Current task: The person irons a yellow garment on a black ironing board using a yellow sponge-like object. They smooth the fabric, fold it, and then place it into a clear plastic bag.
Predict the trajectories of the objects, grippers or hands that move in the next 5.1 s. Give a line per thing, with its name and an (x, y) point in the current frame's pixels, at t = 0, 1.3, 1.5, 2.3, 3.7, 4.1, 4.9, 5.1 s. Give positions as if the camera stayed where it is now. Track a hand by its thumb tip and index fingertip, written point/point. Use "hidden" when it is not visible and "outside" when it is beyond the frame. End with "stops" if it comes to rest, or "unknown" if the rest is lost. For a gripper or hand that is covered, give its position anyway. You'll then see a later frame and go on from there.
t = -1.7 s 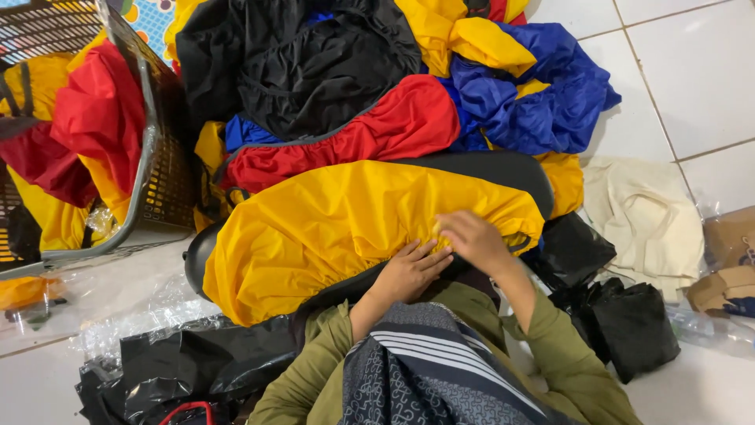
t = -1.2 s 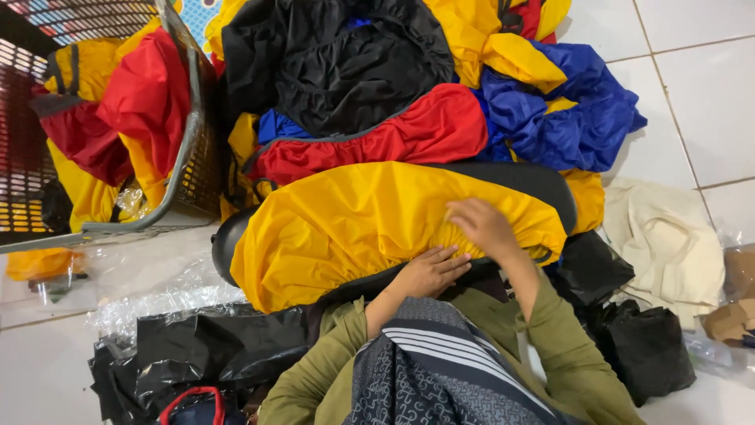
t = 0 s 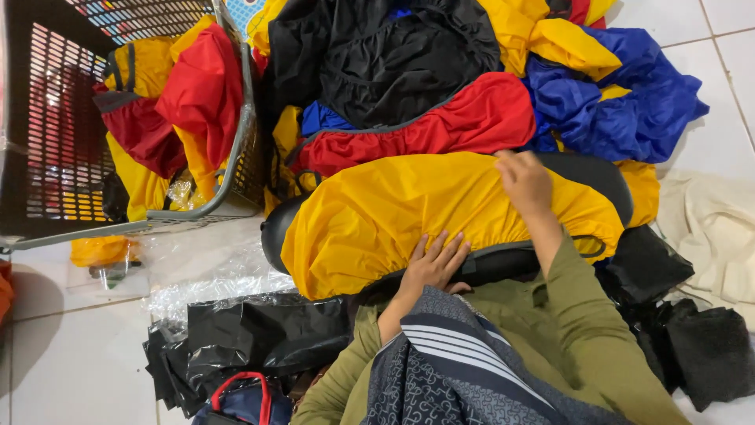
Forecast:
yellow fabric cover: (442, 215) (442, 217) (454, 210) (456, 206) (451, 210) (468, 212) (486, 210) (483, 213)
small yellow sponge: (501, 166) (446, 150) (363, 232) (360, 171) (428, 258) (444, 255) (483, 247) (383, 261)
left hand: (470, 284)/(470, 243) (431, 268)/(417, 248) (380, 250)/(331, 220) (377, 258)/(292, 257) (314, 290)/(310, 295) (413, 240)/(388, 243) (452, 271)/(451, 248) (419, 271)/(422, 258)
right hand: (494, 171)/(495, 160) (434, 151)/(436, 138) (365, 227)/(361, 218) (349, 182)/(347, 161) (427, 262)/(414, 262) (415, 267)/(417, 273) (472, 243)/(463, 226) (389, 269)/(380, 266)

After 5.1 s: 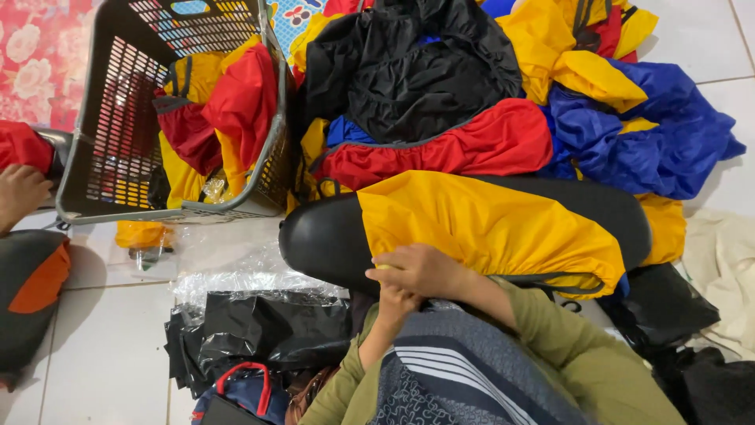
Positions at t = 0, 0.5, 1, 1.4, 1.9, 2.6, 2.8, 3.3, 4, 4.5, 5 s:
yellow fabric cover: (484, 230) (475, 225) (469, 229) (476, 234) (450, 234) (439, 232) (441, 233) (445, 234) (423, 232) stops
small yellow sponge: (382, 266) (485, 236) (586, 207) (620, 303) (502, 249) (523, 204) (529, 192) (551, 217) (480, 293) (474, 271) (490, 252)
left hand: (419, 281)/(423, 269) (430, 284)/(428, 271) (430, 288)/(425, 281) (524, 312)/(543, 266) (524, 325)/(522, 313) (484, 292)/(488, 268) (484, 293)/(487, 268) (485, 289)/(489, 265) (477, 289)/(471, 287) (471, 298)/(474, 280) (466, 291)/(454, 275)
right hand: (386, 274)/(378, 270) (355, 237)/(355, 238) (587, 203)/(584, 193) (606, 267)/(622, 266) (481, 247)/(485, 242) (491, 227)/(485, 224) (535, 174)/(534, 173) (562, 186)/(563, 189) (463, 260)/(480, 221) (462, 234)/(455, 218) (444, 176)/(454, 182)

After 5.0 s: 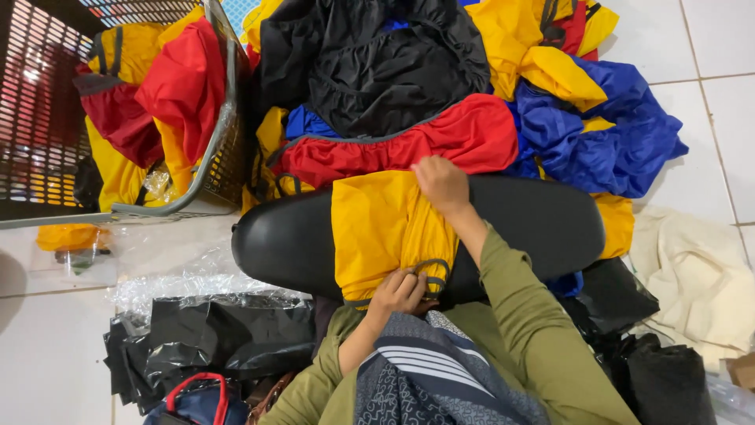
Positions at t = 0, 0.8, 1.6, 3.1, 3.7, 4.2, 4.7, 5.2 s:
yellow fabric cover: (389, 233) (410, 240) (379, 259) (414, 233) (410, 235) (412, 238) (411, 235) (402, 212)
small yellow sponge: (458, 252) (489, 218) (449, 266) hidden hidden (397, 214) (412, 228) (496, 199)
left hand: (435, 293)/(423, 276) (422, 292)/(423, 280) (310, 277)/(297, 254) (367, 251)/(372, 236) (367, 253)/(366, 238) (370, 255)/(370, 237) (372, 253)/(355, 243) (386, 250)/(393, 248)
right hand: (412, 171)/(423, 177) (462, 217)/(474, 203) (420, 242)/(418, 240) (379, 254)/(381, 251) (391, 243)/(404, 238) (394, 221)/(396, 220) (412, 239)/(412, 236) (491, 197)/(493, 199)

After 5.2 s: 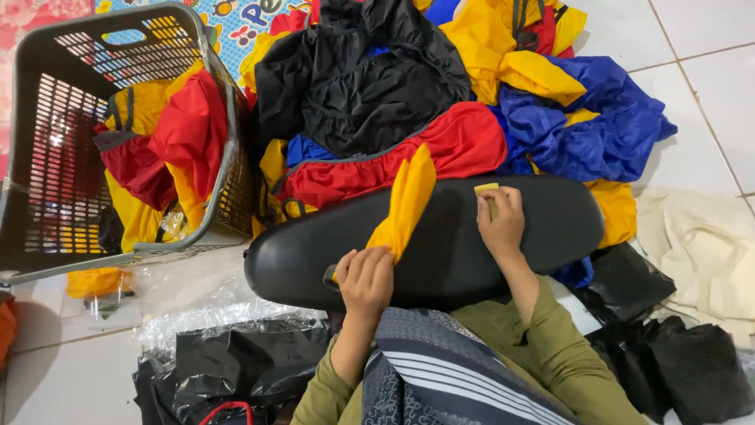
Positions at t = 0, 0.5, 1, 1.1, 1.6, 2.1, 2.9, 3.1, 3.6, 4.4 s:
yellow fabric cover: (398, 218) (432, 239) (433, 242) (435, 242) (438, 262) (418, 254) (402, 273) (398, 265) (405, 250) (406, 248)
small yellow sponge: (487, 197) (390, 254) (392, 239) (393, 236) (528, 215) (524, 225) (524, 225) (524, 225) (524, 225) (428, 200)
left hand: (387, 256)/(392, 253) (409, 279)/(413, 286) (417, 278)/(412, 291) (415, 278)/(410, 294) (395, 259)/(402, 268) (406, 289)/(419, 279) (371, 282)/(389, 300) (360, 279)/(366, 285) (417, 272)/(413, 238) (428, 275)/(374, 225)
right hand: (483, 197)/(486, 198) (397, 260)/(395, 256) (417, 230)/(417, 226) (400, 239)/(401, 235) (530, 214)/(540, 209) (464, 261)/(442, 253) (438, 287)/(430, 278) (430, 255)/(445, 277) (453, 227)/(461, 219) (423, 202)/(423, 192)

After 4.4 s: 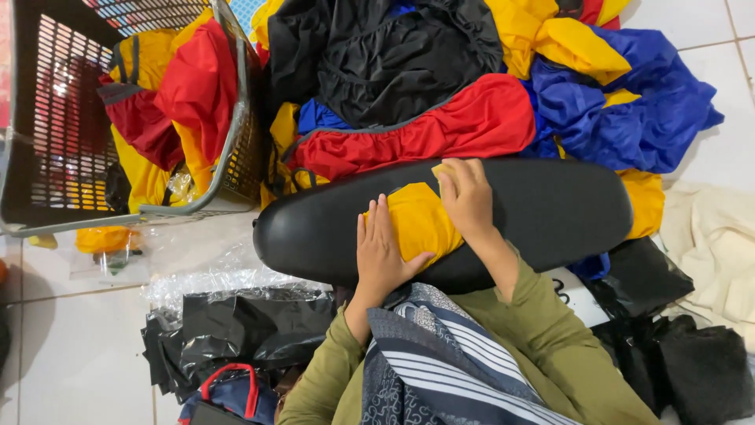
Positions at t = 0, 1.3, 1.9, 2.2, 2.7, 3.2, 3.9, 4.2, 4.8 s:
yellow fabric cover: (415, 224) (464, 229) (433, 239) (432, 239) (434, 236) (437, 230) (431, 226) (433, 228) (442, 237)
small yellow sponge: (444, 176) (501, 216) (449, 186) (424, 213) (532, 220) stops
clear plastic bag: hidden hidden hidden hidden hidden hidden (222, 285) (163, 261) (315, 204)
left hand: (435, 254)/(383, 198) (432, 226)/(440, 224) (438, 261)/(440, 256) (436, 259)/(435, 255) (452, 251)/(440, 243) (264, 258)/(256, 249) (280, 266)/(274, 266) (172, 287)/(176, 280) (384, 236)/(373, 216)
right hand: (437, 177)/(438, 166) (506, 208)/(508, 200) (443, 187)/(444, 182) (427, 205)/(428, 201) (448, 275)/(451, 222) (445, 264)/(419, 226) (431, 258)/(408, 216) (431, 260)/(412, 216) (446, 268)/(423, 226)

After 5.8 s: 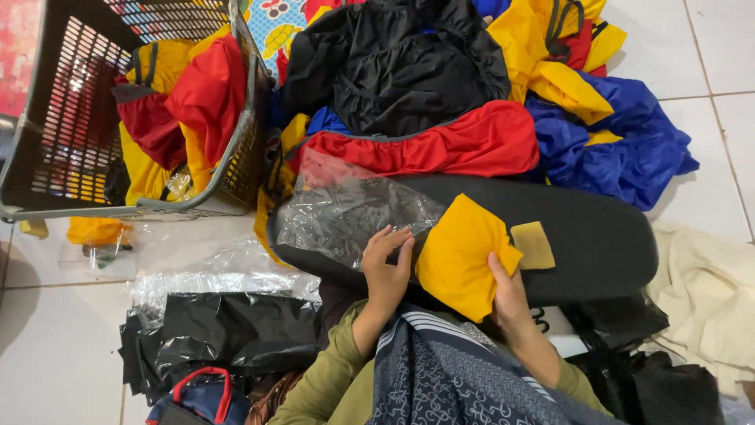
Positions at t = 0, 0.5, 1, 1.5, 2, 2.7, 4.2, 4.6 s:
yellow fabric cover: (465, 257) (465, 259) (447, 247) (444, 236) (417, 241) (414, 253) (412, 241) (395, 239)
clear plastic bag: (352, 213) (382, 198) (361, 187) (351, 191) (337, 200) (344, 205) (367, 196) (350, 200)
left hand: (411, 241)/(412, 236) (440, 249)/(441, 243) (403, 246)/(376, 223) (397, 240)/(398, 238) (382, 243)/(386, 229) (389, 263)/(384, 238) (389, 267)/(382, 248) (389, 275)/(373, 248)
right hand: (491, 249)/(489, 234) (478, 246)/(482, 242) (463, 233)/(474, 231) (466, 224)/(474, 218) (435, 233)/(435, 229) (429, 245)/(432, 232) (416, 251)/(419, 247) (409, 248)/(407, 246)

